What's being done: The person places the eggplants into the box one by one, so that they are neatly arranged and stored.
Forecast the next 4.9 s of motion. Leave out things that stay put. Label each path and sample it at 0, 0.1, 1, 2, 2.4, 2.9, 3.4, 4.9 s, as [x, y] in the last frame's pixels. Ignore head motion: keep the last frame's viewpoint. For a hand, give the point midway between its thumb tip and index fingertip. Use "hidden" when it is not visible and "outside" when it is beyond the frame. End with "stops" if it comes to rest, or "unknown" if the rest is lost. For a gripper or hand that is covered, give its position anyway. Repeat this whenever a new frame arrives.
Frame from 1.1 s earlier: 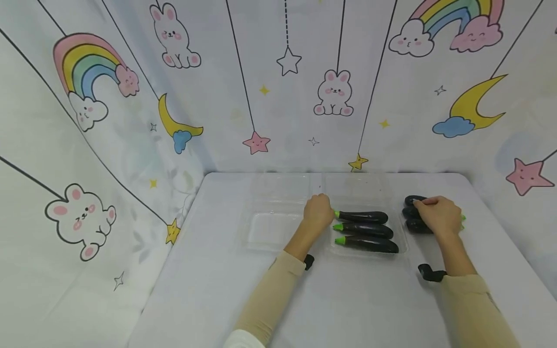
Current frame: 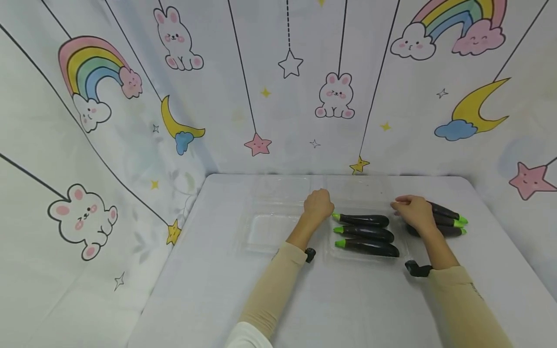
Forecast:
clear plastic clamshell box: [363, 220] [363, 220] [363, 214] [366, 219] [367, 223] [367, 231] stops
left hand: [329, 206] [329, 206] [323, 198] [327, 203] [327, 206] [328, 207] [327, 207] [333, 252]
right hand: [399, 202] [398, 202] [397, 202] [396, 207] [401, 206] [407, 208] [406, 214] [415, 257]

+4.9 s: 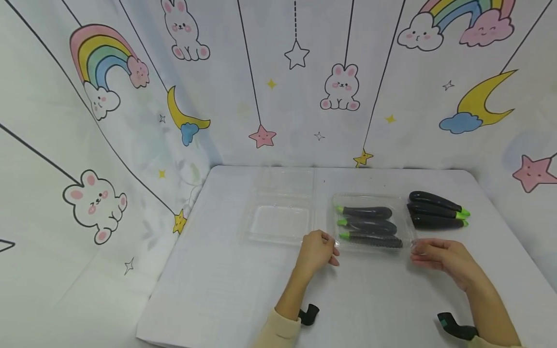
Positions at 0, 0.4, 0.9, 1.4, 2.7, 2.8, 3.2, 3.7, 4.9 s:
left hand: [336, 242] [337, 242] [337, 242] [337, 240] [280, 209] [272, 207] [246, 206] [242, 211] [247, 215]
right hand: [417, 248] [418, 249] [418, 249] [419, 248] [449, 223] [449, 223] [453, 224] [441, 223] [449, 219]

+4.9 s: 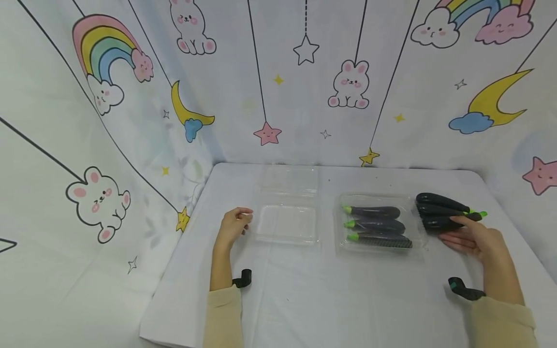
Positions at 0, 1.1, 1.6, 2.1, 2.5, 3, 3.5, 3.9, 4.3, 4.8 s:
dark eggplant with green stem: [450, 222] [459, 180] [406, 174] [369, 174] [351, 179] [333, 185] [314, 191] [303, 195] [293, 198] [285, 204]
right hand: [458, 221] [466, 182] [414, 177] [378, 178] [359, 183] [338, 190] [320, 194] [310, 198] [301, 201] [293, 206]

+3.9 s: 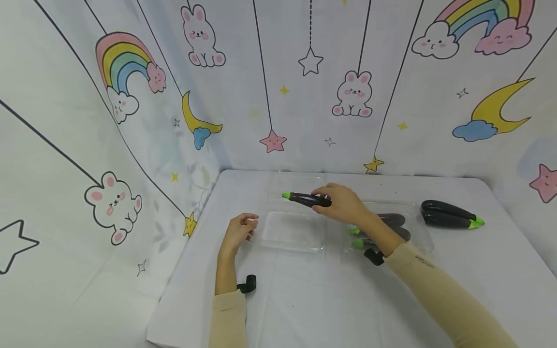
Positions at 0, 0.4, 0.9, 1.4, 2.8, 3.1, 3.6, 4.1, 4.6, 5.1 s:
dark eggplant with green stem: [307, 200] [297, 204] [290, 209] [290, 212] [294, 217] stops
right hand: [314, 203] [305, 207] [298, 211] [298, 215] [299, 207] [309, 200] [339, 187] [367, 182] [397, 179] [424, 185]

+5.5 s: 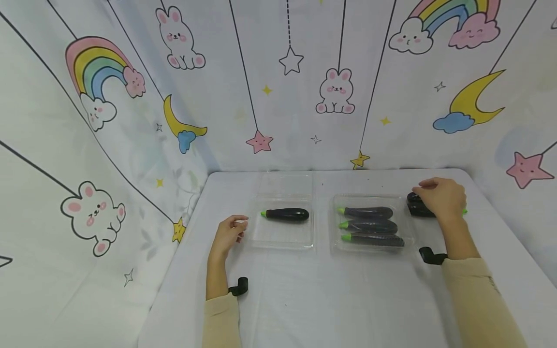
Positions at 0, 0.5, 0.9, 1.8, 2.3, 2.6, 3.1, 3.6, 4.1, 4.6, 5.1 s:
dark eggplant with green stem: [423, 210] [423, 210] [423, 210] [427, 213] [425, 208] [424, 201] [428, 180] [412, 167] [383, 163] [359, 165] [341, 171]
right hand: [423, 186] [444, 203] [449, 209] [432, 211] [440, 205] [440, 197] [454, 174] [438, 161] [410, 155] [385, 158] [363, 165]

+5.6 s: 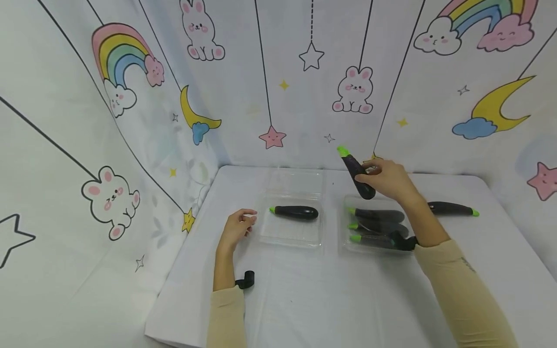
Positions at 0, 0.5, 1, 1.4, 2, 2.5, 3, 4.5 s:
dark eggplant with green stem: [358, 174] [343, 182] [327, 188] [315, 191] [301, 199] [293, 208] [292, 214] [295, 221]
right hand: [361, 171] [345, 180] [331, 188] [319, 192] [306, 202] [300, 211] [300, 218] [304, 219]

